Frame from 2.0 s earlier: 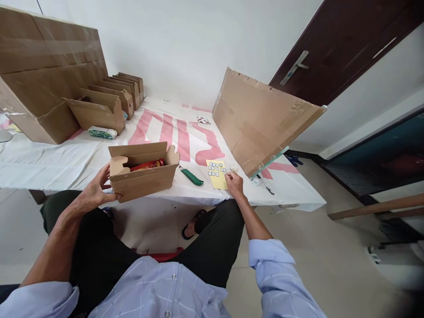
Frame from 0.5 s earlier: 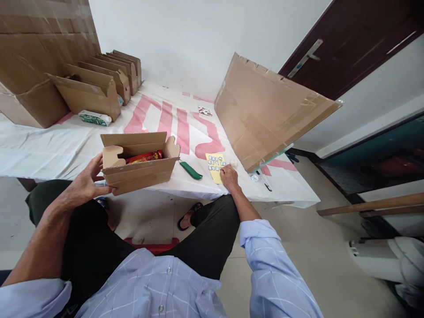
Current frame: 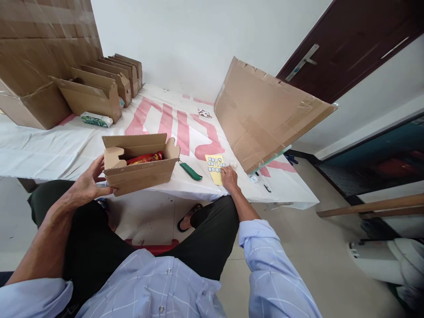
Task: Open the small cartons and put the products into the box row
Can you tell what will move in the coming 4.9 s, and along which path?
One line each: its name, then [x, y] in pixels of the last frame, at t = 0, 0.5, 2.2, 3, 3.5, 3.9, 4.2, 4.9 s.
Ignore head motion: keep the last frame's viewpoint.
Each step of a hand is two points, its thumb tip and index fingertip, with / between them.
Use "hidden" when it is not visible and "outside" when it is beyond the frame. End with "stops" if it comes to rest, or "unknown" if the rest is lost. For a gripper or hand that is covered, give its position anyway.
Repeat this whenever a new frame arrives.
small open cardboard carton: [140, 165] [138, 166] [134, 164] [147, 168] [144, 169] [146, 170] [148, 170] [154, 169]
red instant noodle packet: [144, 159] [143, 160] hidden [146, 166] [145, 167] [148, 170] [147, 173] [154, 171]
left hand: [121, 188]/[112, 151] [122, 188]/[112, 152] [104, 183]/[115, 162] [123, 190]/[112, 151] [127, 175]/[130, 153] [131, 175]/[128, 155] [111, 191]/[107, 153] [132, 191]/[111, 145]
right hand: [222, 170]/[218, 173] [221, 170]/[218, 171] [224, 166]/[221, 165] [170, 175]/[168, 170] [165, 168]/[176, 178] [162, 172]/[159, 165] [163, 171]/[158, 167] [167, 163]/[167, 165]

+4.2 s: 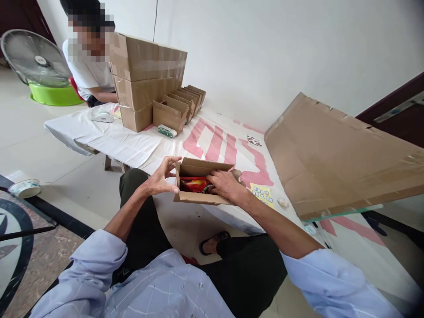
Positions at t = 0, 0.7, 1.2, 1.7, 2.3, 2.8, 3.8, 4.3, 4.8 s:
small open cardboard carton: [204, 184] [206, 183] [208, 185] [205, 182] [213, 159] stops
red instant noodle packet: [197, 185] [202, 185] [202, 187] [206, 180] [237, 186] [214, 201] [193, 226] [201, 210] [198, 205]
left hand: [180, 192]/[181, 161] [186, 197]/[182, 155] [185, 199]/[182, 161] [187, 195]/[183, 158] [197, 169]/[192, 143] [198, 196]/[196, 187] [186, 220]/[178, 215] [193, 213]/[194, 198] [192, 208]/[188, 201]
right hand: [212, 188]/[208, 183] [216, 182]/[215, 184] [217, 185]/[215, 186] [221, 176]/[218, 179] [265, 184]/[260, 186] [232, 199]/[230, 200] [200, 226]/[198, 215] [202, 215]/[200, 208] [202, 211]/[198, 205]

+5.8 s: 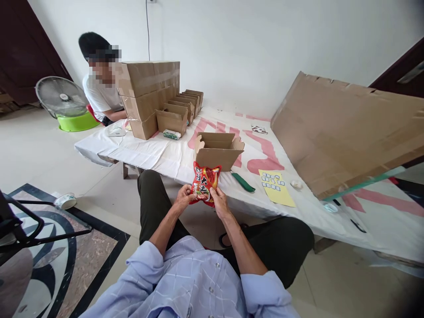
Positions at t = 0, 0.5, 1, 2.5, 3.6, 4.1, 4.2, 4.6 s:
red instant noodle packet: [205, 184] [206, 184] [209, 179] [209, 187] [206, 185] [198, 188] [198, 191] [198, 181]
left hand: [201, 194]/[192, 191] [201, 195]/[192, 191] [203, 191]/[194, 188] [199, 196]/[193, 191] [197, 192]/[192, 187] [194, 192]/[190, 183] [193, 193]/[189, 181] [187, 179]/[181, 173]
right hand: [210, 187]/[206, 183] [211, 187]/[207, 182] [215, 183]/[210, 179] [215, 191]/[211, 187] [212, 189]/[209, 185] [202, 199]/[200, 196] [203, 200]/[200, 198] [207, 188]/[204, 188]

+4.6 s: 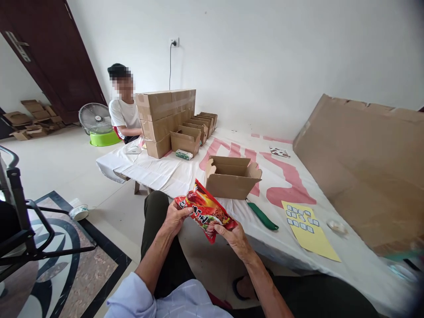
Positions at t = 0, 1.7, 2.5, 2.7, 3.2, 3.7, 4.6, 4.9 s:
small open cardboard carton: [233, 178] [232, 175] [221, 178] [220, 182] [222, 181] [222, 180] [226, 181] [227, 182]
red instant noodle packet: [205, 211] [205, 200] [205, 200] [205, 200] [206, 199] [215, 199] stops
left hand: [193, 208]/[188, 199] [196, 202]/[196, 195] [194, 199]/[190, 194] [195, 199]/[192, 194] [194, 200]/[193, 189] [195, 192]/[195, 170] [206, 185]/[211, 182] [206, 185]/[211, 183]
right hand: [215, 223]/[212, 220] [236, 190]/[236, 184] [227, 201]/[241, 179] [229, 203]/[240, 181] [237, 200]/[245, 180] [241, 170]/[240, 166] [226, 161]/[231, 166] [227, 159]/[236, 164]

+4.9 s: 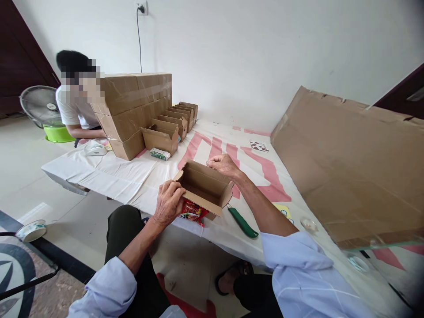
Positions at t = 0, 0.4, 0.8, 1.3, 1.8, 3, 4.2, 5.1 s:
small open cardboard carton: [205, 188] [199, 189] [198, 189] [197, 189] [197, 189] [199, 189] [206, 188] [167, 156]
red instant noodle packet: [191, 211] [191, 211] [191, 211] [191, 211] [191, 211] [191, 211] [191, 211] [190, 200]
left hand: [180, 195]/[186, 193] [176, 195]/[183, 194] [177, 196]/[181, 194] [177, 200]/[181, 196] [177, 199]/[181, 196] [177, 200]/[182, 196] [189, 194]/[192, 194] [152, 156]/[157, 156]
right hand: [203, 163]/[215, 168] [218, 155]/[219, 160] [317, 200]/[310, 202] [322, 227]/[315, 228] [310, 227]/[306, 229] [301, 225]/[302, 223] [227, 216]/[229, 202] [201, 203]/[204, 192]

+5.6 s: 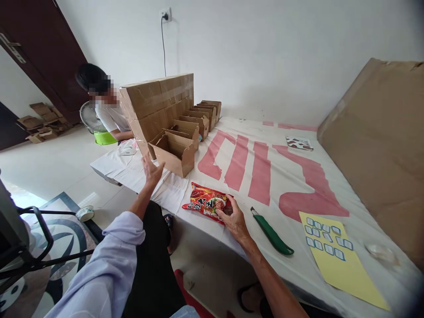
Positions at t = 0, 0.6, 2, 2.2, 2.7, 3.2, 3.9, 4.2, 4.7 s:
red instant noodle packet: [209, 202] [215, 205] [216, 204] [217, 206] [220, 206] [223, 211] [215, 243] [215, 250] [201, 253]
left hand: [165, 161]/[152, 152] [180, 169]/[163, 162] [181, 166]/[168, 157] [179, 167]/[169, 158] [199, 180]/[193, 175] [215, 200]/[214, 193] [209, 216]/[204, 210] [204, 222]/[202, 219] [197, 226]/[189, 222]
right hand: [218, 209]/[224, 194] [223, 212]/[230, 198] [226, 209]/[230, 198] [226, 209]/[232, 198] [228, 209]/[237, 196] [233, 213]/[235, 206] [237, 233]/[235, 231] [244, 240]/[241, 239] [230, 251]/[234, 245]

